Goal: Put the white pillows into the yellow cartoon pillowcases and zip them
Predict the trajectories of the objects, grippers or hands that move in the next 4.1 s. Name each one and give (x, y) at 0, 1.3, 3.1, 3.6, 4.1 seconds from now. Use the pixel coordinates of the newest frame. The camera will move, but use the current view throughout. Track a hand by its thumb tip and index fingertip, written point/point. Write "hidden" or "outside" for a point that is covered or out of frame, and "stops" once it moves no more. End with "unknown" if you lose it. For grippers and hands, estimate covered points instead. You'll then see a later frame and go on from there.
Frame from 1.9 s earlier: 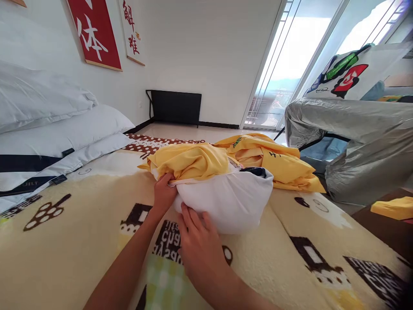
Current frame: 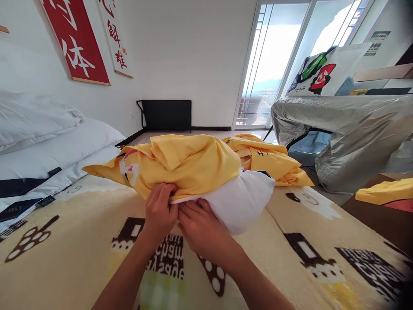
white pillow: (232, 200) (230, 205) (185, 296) (207, 259) (132, 282)
yellow cartoon pillowcase: (177, 165) (173, 169) (224, 197) (248, 206) (231, 216)
left hand: (172, 196)/(178, 193) (189, 207)/(192, 214) unknown
right hand: (183, 224)/(172, 216) (183, 210)/(184, 213) (205, 243)/(218, 258) (133, 283)/(134, 284) (144, 271)/(146, 265)

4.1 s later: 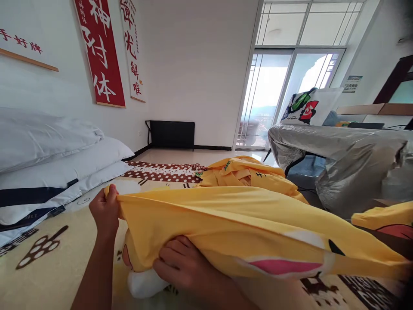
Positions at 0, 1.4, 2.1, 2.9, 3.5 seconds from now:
white pillow: (147, 282) (200, 215) (190, 206) (184, 247) (193, 191)
yellow cartoon pillowcase: (232, 228) (222, 179) (206, 176) (212, 198) (196, 235)
left hand: (120, 188)/(120, 198) (154, 202)/(158, 200) (140, 189)/(131, 174) (85, 195)/(83, 196) (131, 182)/(127, 187)
right hand: (160, 269)/(161, 266) (257, 199)/(254, 190) (259, 198)/(255, 183) unknown

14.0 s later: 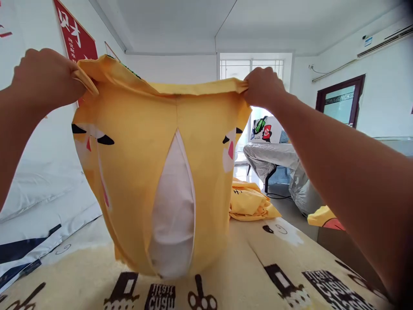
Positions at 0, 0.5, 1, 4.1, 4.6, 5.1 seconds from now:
white pillow: (174, 211) (173, 229) (170, 258) (220, 232) (201, 262) (174, 307)
yellow cartoon pillowcase: (165, 151) (171, 172) (180, 201) (208, 170) (196, 205) (178, 256)

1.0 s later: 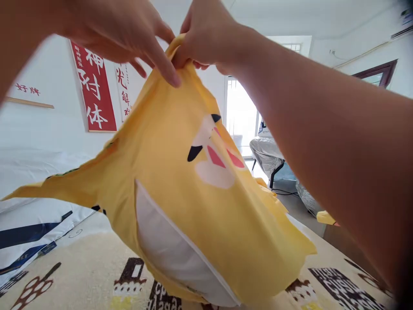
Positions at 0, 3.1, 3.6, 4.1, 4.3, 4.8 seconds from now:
white pillow: (177, 250) (225, 225) (207, 253) (180, 294) (183, 226) (185, 234)
yellow cartoon pillowcase: (187, 194) (215, 163) (201, 198) (183, 246) (186, 271) (181, 272)
right hand: (179, 65)/(182, 45) (309, 134)/(313, 143) unknown

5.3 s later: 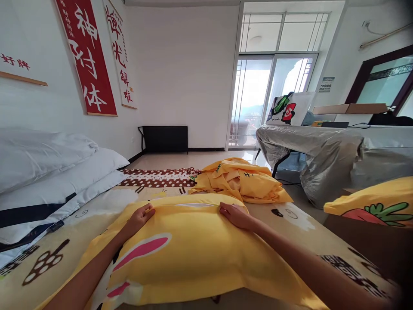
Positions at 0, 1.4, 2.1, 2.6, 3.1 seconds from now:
white pillow: (194, 205) (179, 228) (167, 236) (183, 230) (195, 246)
yellow cartoon pillowcase: (190, 250) (189, 267) (178, 219) (188, 214) (193, 221)
right hand: (221, 211)/(224, 216) (224, 224)/(231, 235) (214, 226)/(213, 219) (234, 211)/(227, 211) (251, 210)/(244, 210)

